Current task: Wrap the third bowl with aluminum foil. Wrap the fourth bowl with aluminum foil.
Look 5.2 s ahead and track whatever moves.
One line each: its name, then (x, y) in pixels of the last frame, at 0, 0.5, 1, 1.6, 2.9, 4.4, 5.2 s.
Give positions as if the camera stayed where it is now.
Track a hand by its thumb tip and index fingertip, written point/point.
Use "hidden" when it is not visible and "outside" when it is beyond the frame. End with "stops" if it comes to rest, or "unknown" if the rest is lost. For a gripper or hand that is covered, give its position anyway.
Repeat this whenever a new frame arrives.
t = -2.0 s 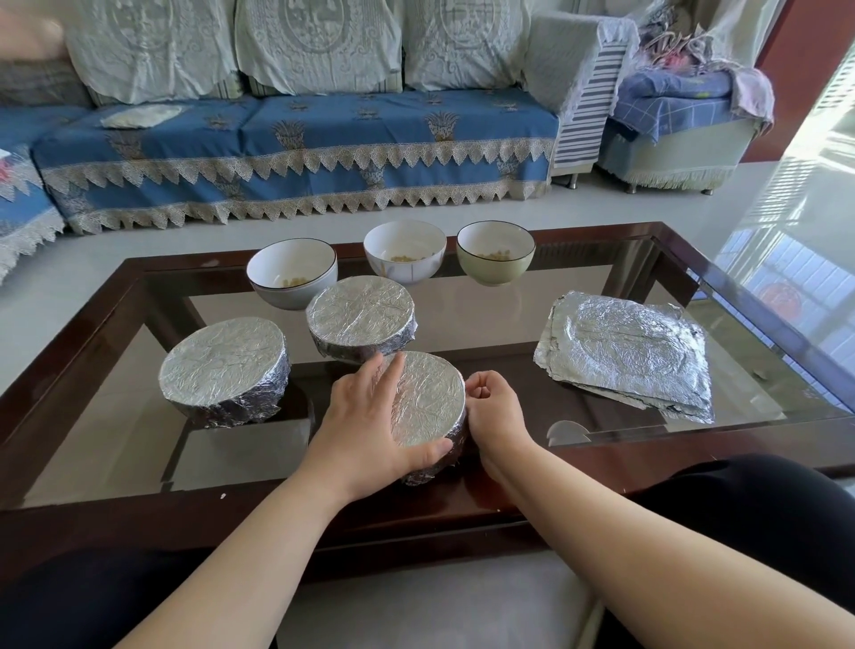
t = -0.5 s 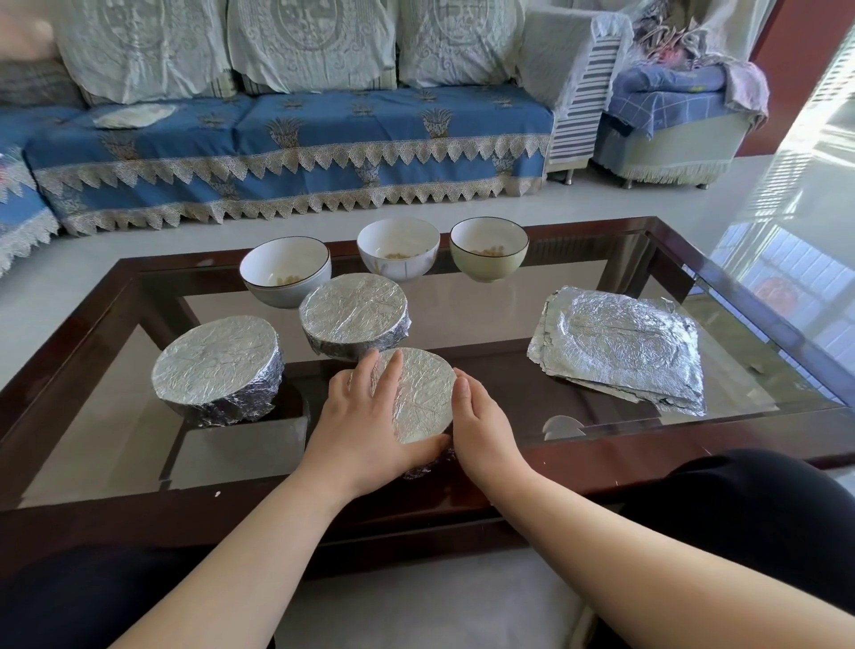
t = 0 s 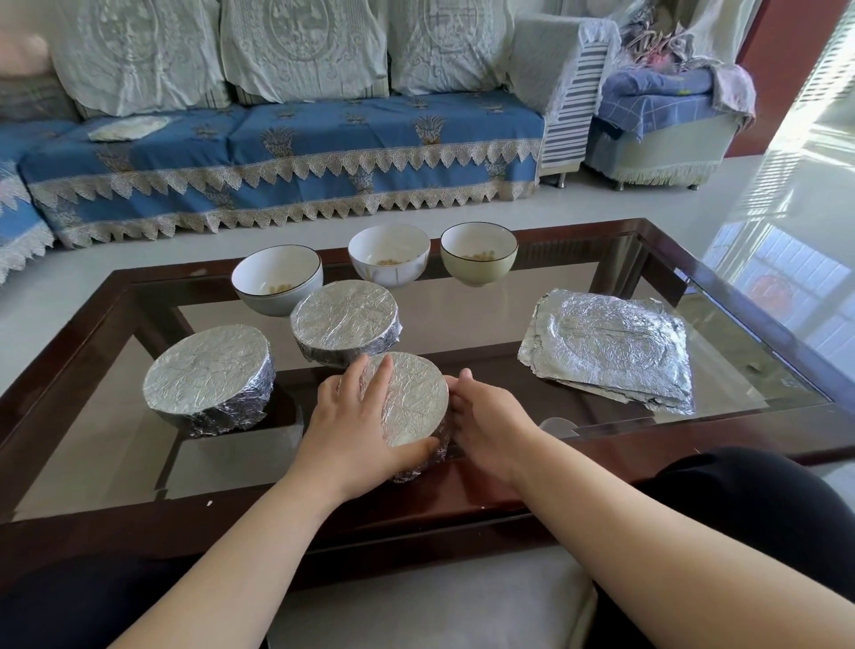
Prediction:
small foil-covered bowl: (403, 408) (409, 405) (409, 407) (417, 409) (465, 371) (458, 295) (466, 256)
pale green bowl with dark rim: (478, 253) (478, 253) (478, 253) (478, 253) (478, 253) (480, 248) (531, 248)
left hand: (433, 443)/(383, 350) (435, 443)/(388, 347) (439, 445)/(389, 348) (434, 421)/(369, 355) (437, 392)/(433, 391) (442, 324)/(436, 325) (429, 257)/(443, 280)
right hand: (463, 375)/(427, 391) (435, 351)/(432, 331) (446, 353)/(417, 366) (454, 368)/(437, 354) (518, 303)/(478, 356) (493, 257)/(500, 253) (554, 271)/(554, 260)

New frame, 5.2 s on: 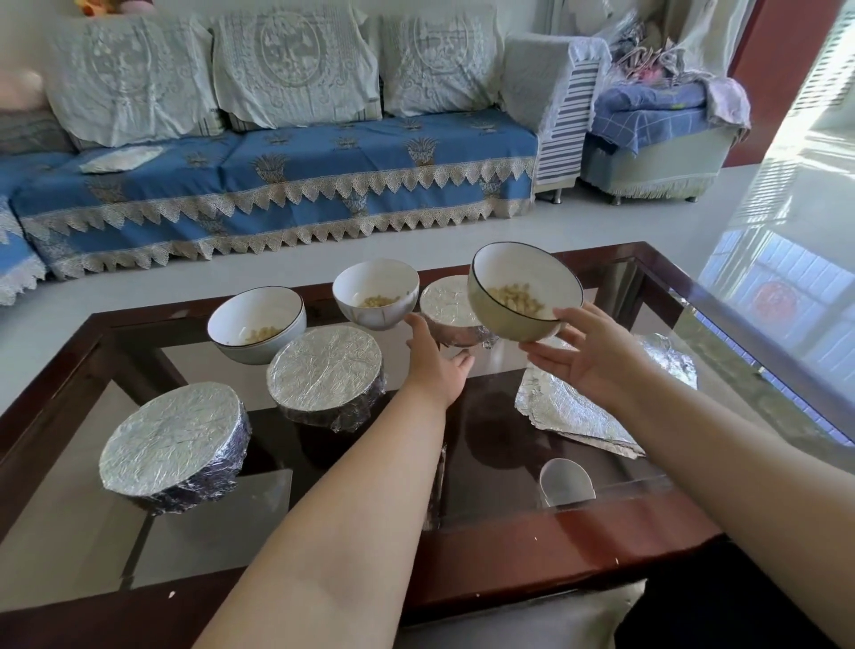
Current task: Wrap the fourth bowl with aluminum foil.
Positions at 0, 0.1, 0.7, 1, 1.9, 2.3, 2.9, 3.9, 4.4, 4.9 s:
pale green bowl with dark rim: (524, 292) (511, 313) (426, 452) (417, 458) (420, 461) (418, 462) (419, 465) hidden hidden hidden
aluminum foil sheet: (615, 389) (615, 389) (615, 389) (615, 389) (610, 401) (613, 399) (610, 405) (414, 456) (424, 468) (433, 487)
left hand: (415, 303)/(432, 322) (411, 313)/(433, 335) (360, 426)/(389, 431) (350, 436)/(379, 440) (353, 441)/(380, 445) (353, 441)/(378, 447) (355, 442)/(377, 438) (351, 440)/(346, 428) (372, 473)/(358, 454) (343, 427)/(306, 394)
right hand: (549, 318)/(549, 306) (540, 339)/(535, 320) (459, 482)/(451, 445) (476, 412)/(467, 441) (550, 406)/(553, 383) (523, 422)/(554, 372) (579, 401)/(563, 378) (454, 429)/(453, 396) (482, 437)/(491, 451) (493, 474)/(511, 475)

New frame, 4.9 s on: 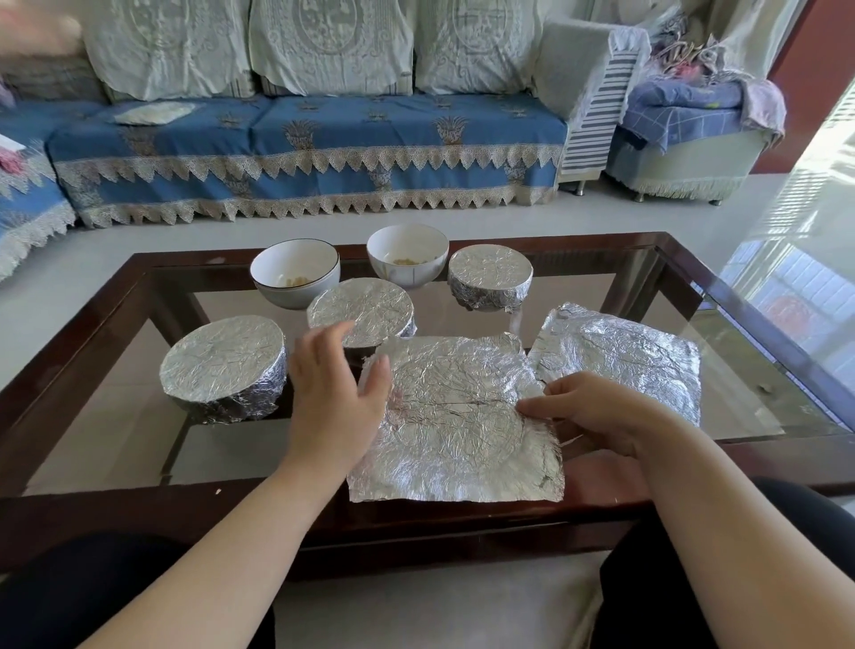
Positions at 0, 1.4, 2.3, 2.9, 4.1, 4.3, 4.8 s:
aluminum foil sheet: (457, 419) (450, 422) (453, 427) (447, 426) (440, 417) (440, 416) (455, 412)
left hand: (385, 354)/(350, 325) (464, 418)/(457, 361) (480, 431)/(459, 376) (490, 460)/(461, 375) (446, 479)/(391, 368) (416, 445)/(386, 364) (479, 429)/(467, 356)
right hand: (512, 412)/(528, 415) (465, 391)/(458, 346) (475, 346)/(452, 357) (463, 502)/(455, 372) (445, 482)/(472, 355) (454, 485)/(479, 346) (484, 384)/(472, 355)

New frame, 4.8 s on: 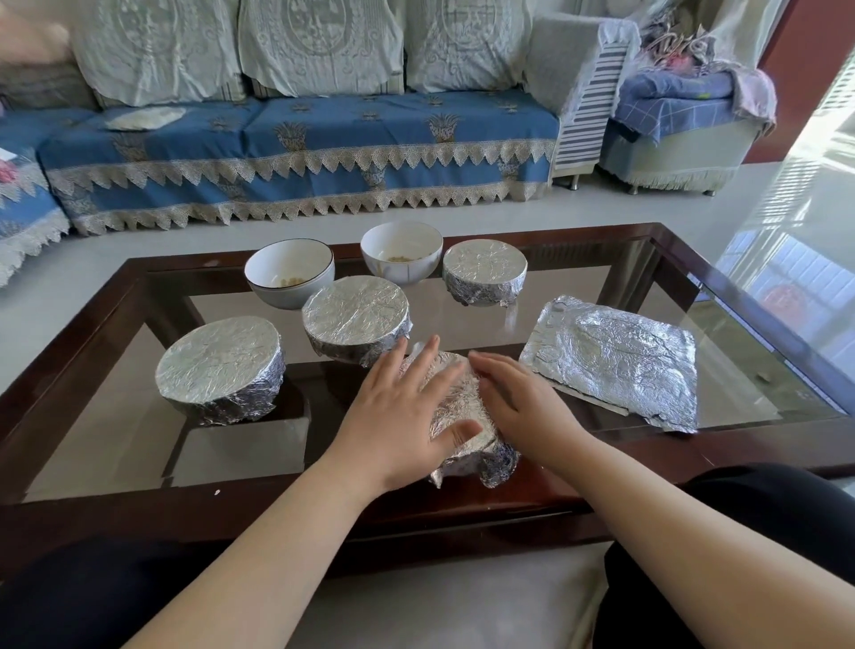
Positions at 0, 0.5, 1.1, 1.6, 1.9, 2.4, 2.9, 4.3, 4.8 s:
left hand: (476, 421)/(462, 349) (485, 446)/(463, 362) (485, 449)/(487, 374) (486, 451)/(487, 376) (487, 448)/(486, 375) (485, 447)/(485, 375) (486, 446)/(483, 373) (489, 434)/(454, 364) (475, 455)/(424, 357)
right hand: (481, 378)/(468, 349) (488, 384)/(480, 349) (486, 364)/(476, 387) (471, 375)/(475, 376) (480, 376)/(470, 367) (487, 370)/(467, 385) (486, 369)/(489, 392) (471, 369)/(474, 373) (482, 378)/(465, 387)

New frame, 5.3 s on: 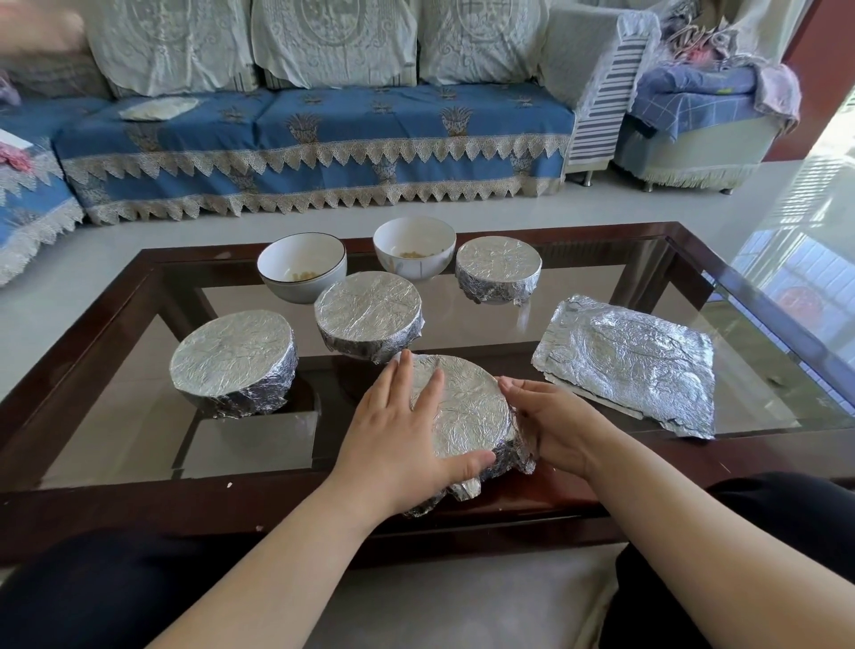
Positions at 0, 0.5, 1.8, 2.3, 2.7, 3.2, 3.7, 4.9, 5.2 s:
left hand: (486, 453)/(437, 357) (488, 450)/(437, 358) (489, 444)/(435, 356) (499, 429)/(433, 357) (490, 433)/(430, 346) (488, 446)/(415, 341) (489, 442)/(417, 343) (489, 435)/(418, 345) (491, 430)/(417, 346)
right hand: (493, 386)/(478, 390) (490, 377)/(489, 396) (518, 391)/(490, 387) (490, 360)/(482, 367) (489, 373)/(480, 362) (501, 389)/(485, 385) (492, 384)/(484, 390) (500, 374)/(508, 412) (495, 378)/(486, 388)

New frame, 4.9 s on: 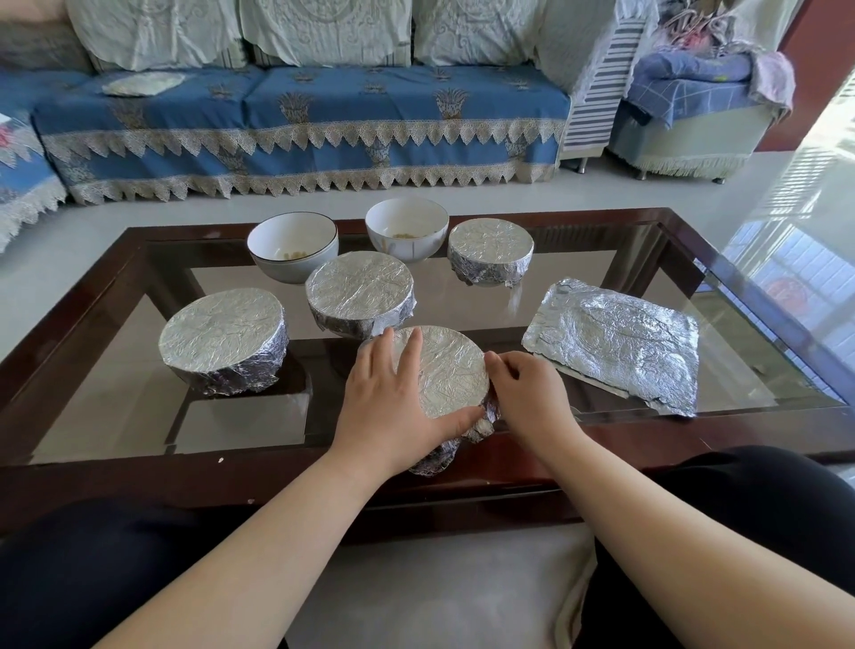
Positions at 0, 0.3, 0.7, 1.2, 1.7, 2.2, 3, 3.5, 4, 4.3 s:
left hand: (478, 409)/(409, 323) (480, 404)/(408, 324) (469, 406)/(409, 326) (475, 410)/(403, 327) (472, 405)/(403, 325) (471, 403)/(401, 324) (464, 416)/(388, 322) (456, 415)/(408, 319) stops
right hand: (490, 352)/(497, 389) (485, 356)/(476, 367) (479, 347)/(476, 352) (491, 367)/(481, 356) (486, 360)/(485, 383) (477, 374)/(481, 370) (480, 348)/(471, 351) (479, 350)/(463, 354) (473, 358)/(450, 348) (474, 359)/(456, 357)

